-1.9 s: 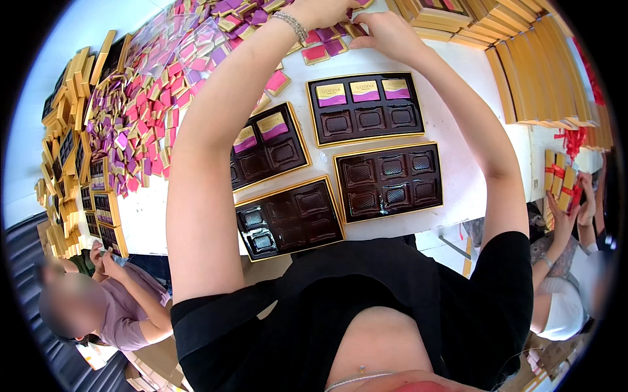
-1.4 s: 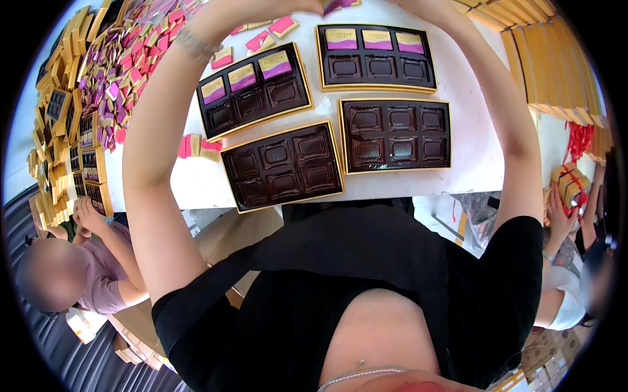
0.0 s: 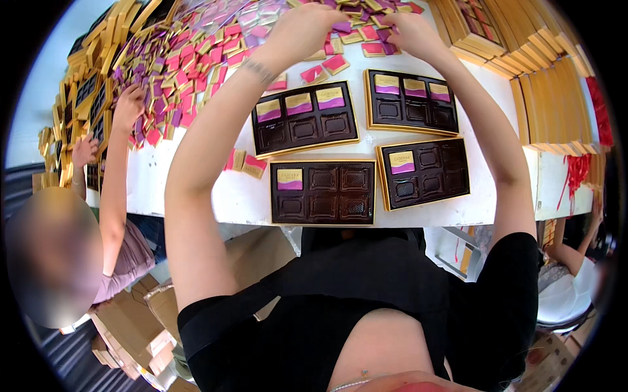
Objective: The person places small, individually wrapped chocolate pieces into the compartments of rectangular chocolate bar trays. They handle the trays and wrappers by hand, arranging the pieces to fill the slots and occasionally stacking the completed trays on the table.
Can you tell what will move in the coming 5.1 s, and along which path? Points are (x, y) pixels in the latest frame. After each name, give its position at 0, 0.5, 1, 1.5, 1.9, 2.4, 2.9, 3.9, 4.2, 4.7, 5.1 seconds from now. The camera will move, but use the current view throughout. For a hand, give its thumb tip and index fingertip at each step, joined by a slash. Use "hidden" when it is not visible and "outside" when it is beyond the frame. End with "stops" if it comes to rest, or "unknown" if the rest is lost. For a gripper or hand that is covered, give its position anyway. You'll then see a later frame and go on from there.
purple and gold chocolate: hidden (357, 30) (418, 150) (430, 156) (431, 161) (431, 161) (431, 161) (431, 161) hidden hidden hidden
purple and gold chocolate: hidden (393, 34) (449, 157) (449, 158) (454, 160) (454, 160) (454, 160) (454, 160) (454, 160) hidden hidden
purple and gold chocolate: hidden hidden hidden hidden hidden hidden (327, 96) (336, 181) (327, 187) stops
purple and gold chocolate: hidden hidden hidden hidden hidden hidden (379, 94) (360, 178) (351, 189) stops
pink and gold chocolate: hidden hidden hidden hidden hidden hidden hidden hidden (236, 162) (219, 173) (223, 146)
pink and gold chocolate: (254, 166) (254, 166) (254, 166) (254, 166) (254, 166) (254, 166) (254, 166) (254, 166) (254, 166) (247, 159) (242, 137)
left hand: (330, 27)/(340, 16) (347, 24)/(356, 18) (412, 148)/(416, 135) (420, 184)/(428, 152) (387, 133)/(398, 96) (357, 16)/(353, 7) (306, 102)/(307, 86) (331, 236)/(333, 179) (230, 170)/(227, 143) (221, 175)/(211, 153) (233, 153)/(224, 136)
right hand: (389, 34)/(385, 21) (393, 29)/(389, 28) (447, 144)/(441, 141) (440, 184)/(442, 151) (435, 54)/(426, 48) (368, 13)/outside (384, 92)/(371, 83) (366, 234)/(360, 178) (341, 179)/(319, 167) (248, 158)/(243, 146) (251, 139)/(242, 132)

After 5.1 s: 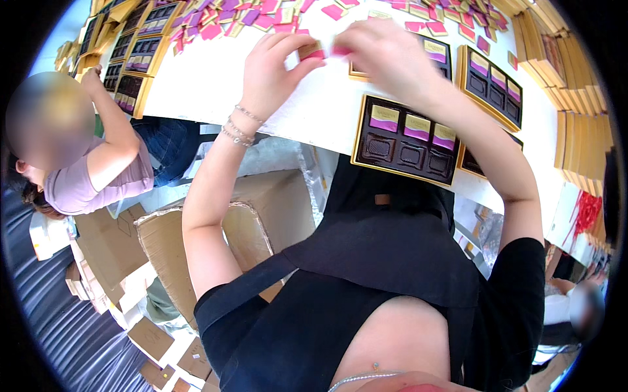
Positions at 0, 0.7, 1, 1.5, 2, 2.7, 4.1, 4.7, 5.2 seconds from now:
pink and gold chocolate: (311, 52) (377, 66) stops
pink and gold chocolate: (342, 48) (405, 70) (407, 71) stops
pink and gold chocolate: hidden hidden hidden (289, 39) (439, 62) (437, 77) hidden hidden (444, 80)
pink and gold chocolate: hidden hidden (287, 15) (250, 59) (371, 112) (383, 154) stops
pink and gold chocolate: hidden hidden hidden hidden hidden hidden (273, 82) (270, 79) (416, 156)
pink and gold chocolate: hidden hidden hidden hidden hidden hidden (291, 59) (301, 67) (436, 159)
left hand: (318, 63)/(317, 42) (368, 81)/(376, 57) (290, 24)/(299, 9) (262, 64)/(252, 49) (366, 121)/(378, 96) (367, 179)/(380, 150) (273, 88)/(266, 71) (279, 81)/(268, 65) (413, 183)/(418, 148)
right hand: (352, 53)/(344, 43) (415, 74)/(411, 62) (307, 37)/(304, 30) (304, 49)/(292, 50) (448, 73)/(443, 58) (448, 87)/(441, 71) (300, 62)/(284, 54) (307, 67)/(299, 65) (442, 178)/(441, 155)

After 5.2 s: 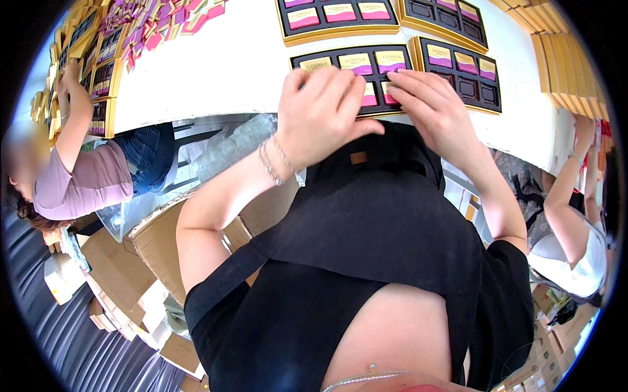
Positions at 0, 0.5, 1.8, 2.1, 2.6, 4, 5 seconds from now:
pink and gold chocolate: hidden outside outside outside outside (470, 29) (475, 32)
pink and gold chocolate: hidden hidden hidden hidden hidden outside (443, 85)
left hand: (373, 126)/(364, 85) (348, 123)/(356, 69) (419, 16)/(423, 3) (409, 25)/(420, 13) outside (287, 17)/outside (291, 13)/outside
right hand: (407, 114)/(395, 88) (412, 103)/(404, 54) (456, 24)/(452, 14) (446, 37)/(442, 18) outside (468, 38)/(463, 23) (482, 52)/(478, 20)

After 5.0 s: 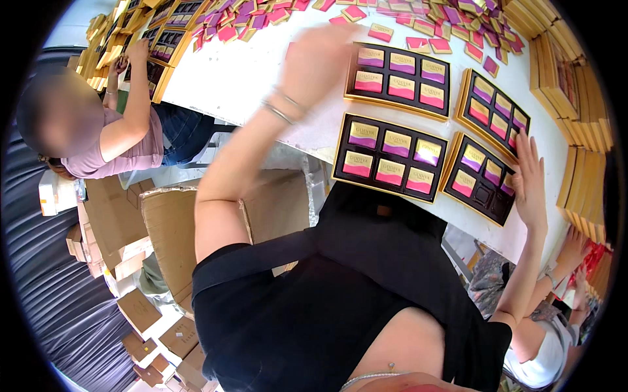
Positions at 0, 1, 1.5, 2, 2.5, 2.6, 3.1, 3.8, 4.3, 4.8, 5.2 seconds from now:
clear plastic lid: hidden hidden hidden hidden outside outside (508, 110) (397, 66) (399, 66) (401, 63) (401, 61)
pink and gold chocolate: hidden (304, 46) (483, 185) (488, 199) (483, 196) stops
pink and gold chocolate: hidden (328, 1) (531, 171) (497, 201) (499, 206) stops
left hand: (362, 71)/(365, 47) (303, 53)/(297, 33) (464, 176)/(489, 159) (455, 212)/(491, 185) (460, 114)/(476, 66) (409, 29)/outside (424, 35)/(456, 21) (358, 105)/(349, 26) (336, 67)/(348, 14) (352, 105)/(359, 24) (356, 101)/(360, 25)
right hand: (513, 159)/(521, 128) (335, 18)/(319, 9) (530, 165)/(532, 150) (496, 199)/(503, 203) (486, 220)/(511, 200) (504, 209)/(529, 193) (499, 96)/outside (391, 112)/(378, 43) (391, 113)/(382, 46) (390, 116)/(377, 47) (390, 109)/(376, 44)

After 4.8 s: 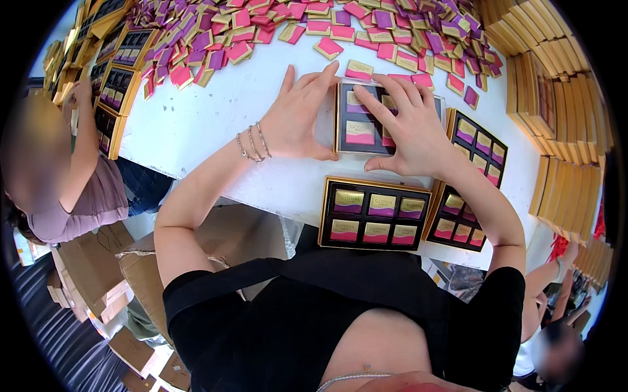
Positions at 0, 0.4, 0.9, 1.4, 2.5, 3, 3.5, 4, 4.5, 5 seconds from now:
gold box with brown tray: (375, 215) (375, 215) (375, 215) (375, 215) (375, 215) (375, 215) (372, 193) (398, 111) stops
clear plastic lid: hidden hidden hidden outside (411, 203) (368, 201) (371, 194) (400, 107) stops
clear plastic lid: hidden hidden hidden outside hidden hidden hidden (210, 54) (505, 143) (482, 149)
purple and gold chocolate: (348, 202) (348, 202) (348, 202) (348, 202) (348, 202) (348, 202) (348, 178) hidden hidden hidden
pink and gold chocolate: (344, 230) (344, 230) (344, 230) (344, 230) (344, 230) (344, 230) (343, 209) (368, 118) hidden hidden
pink and gold chocolate: (376, 232) (376, 232) (376, 232) (376, 232) (376, 232) (376, 232) (391, 185) (406, 126) hidden hidden
left hand: (329, 153)/(337, 62) (332, 148)/(339, 62) (334, 149)/(330, 57) outside (329, 235)/(333, 141) (329, 225)/(322, 147) (318, 217)/(310, 138) (226, 107)/(199, 69) (460, 160)/(509, 117) (160, 219)/(142, 192)
right hand: (370, 163)/(359, 91) (370, 157)/(358, 88) (370, 157)/(355, 89) outside (416, 161)/(395, 133) (366, 224)/(359, 171) (372, 222)/(343, 181) (389, 138)/(380, 55) (493, 181)/(526, 133) (485, 168)/(490, 119)

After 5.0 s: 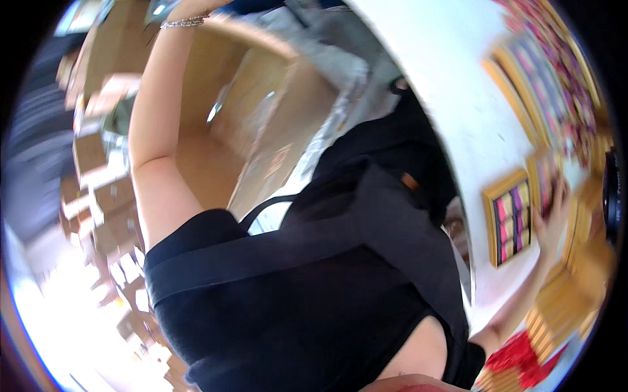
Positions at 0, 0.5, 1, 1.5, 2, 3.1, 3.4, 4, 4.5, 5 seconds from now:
gold box with brown tray: (515, 103) (515, 103) (515, 103) (515, 103) (515, 103) (504, 84) (488, 98) (500, 159) (591, 175) hidden
gold box with brown tray: (545, 181) (545, 181) (545, 181) (545, 181) (545, 181) (532, 178) (513, 201) (527, 202) (600, 231) (600, 220)
gold box with brown tray: (532, 88) (532, 88) (532, 88) (532, 88) (532, 88) (521, 84) (502, 98) (513, 159) (603, 174) hidden
gold box with brown tray: (508, 218) (508, 218) (508, 218) (508, 218) (508, 218) (544, 176) (524, 200) (535, 200) hidden (605, 222)
clear plastic lid: (537, 86) (537, 86) (537, 86) (537, 86) (537, 86) (524, 85) (505, 99) (515, 160) (604, 175) hidden
clear plastic lid: (548, 179) (553, 182) (542, 155) (546, 181) (546, 181) hidden hidden hidden hidden hidden
clear plastic lid: hidden (274, 121) (251, 107) (186, 69) (507, 220) (545, 175) (524, 198) (535, 199) hidden hidden
pink and gold chocolate: (491, 205) (491, 205) (491, 205) (491, 205) (491, 205) (543, 152) (525, 176) hidden hidden hidden
pink and gold chocolate: (496, 227) (496, 227) (496, 227) (496, 227) (496, 227) (542, 180) (520, 206) hidden hidden hidden
pink and gold chocolate: (498, 244) (498, 244) (498, 244) (498, 244) (498, 244) (536, 205) (508, 231) hidden hidden hidden
left hand: outside (269, 107)/(259, 96) (243, 105)/(242, 88) (151, 47)/(154, 25) (458, 198)/(535, 166) (477, 68)/(521, 71) (459, 68)/(503, 82) (504, 145)/(513, 110) (598, 162)/(601, 153) unknown
right hand: (534, 203)/(560, 172) (541, 198)/(565, 170) (519, 181)/(552, 149) (554, 208)/(594, 167) (479, 259)/(524, 228) (551, 191)/(564, 168) (523, 223)/(532, 205) (528, 226)/(533, 209) (593, 249)/(596, 240) (594, 233)/(594, 253)

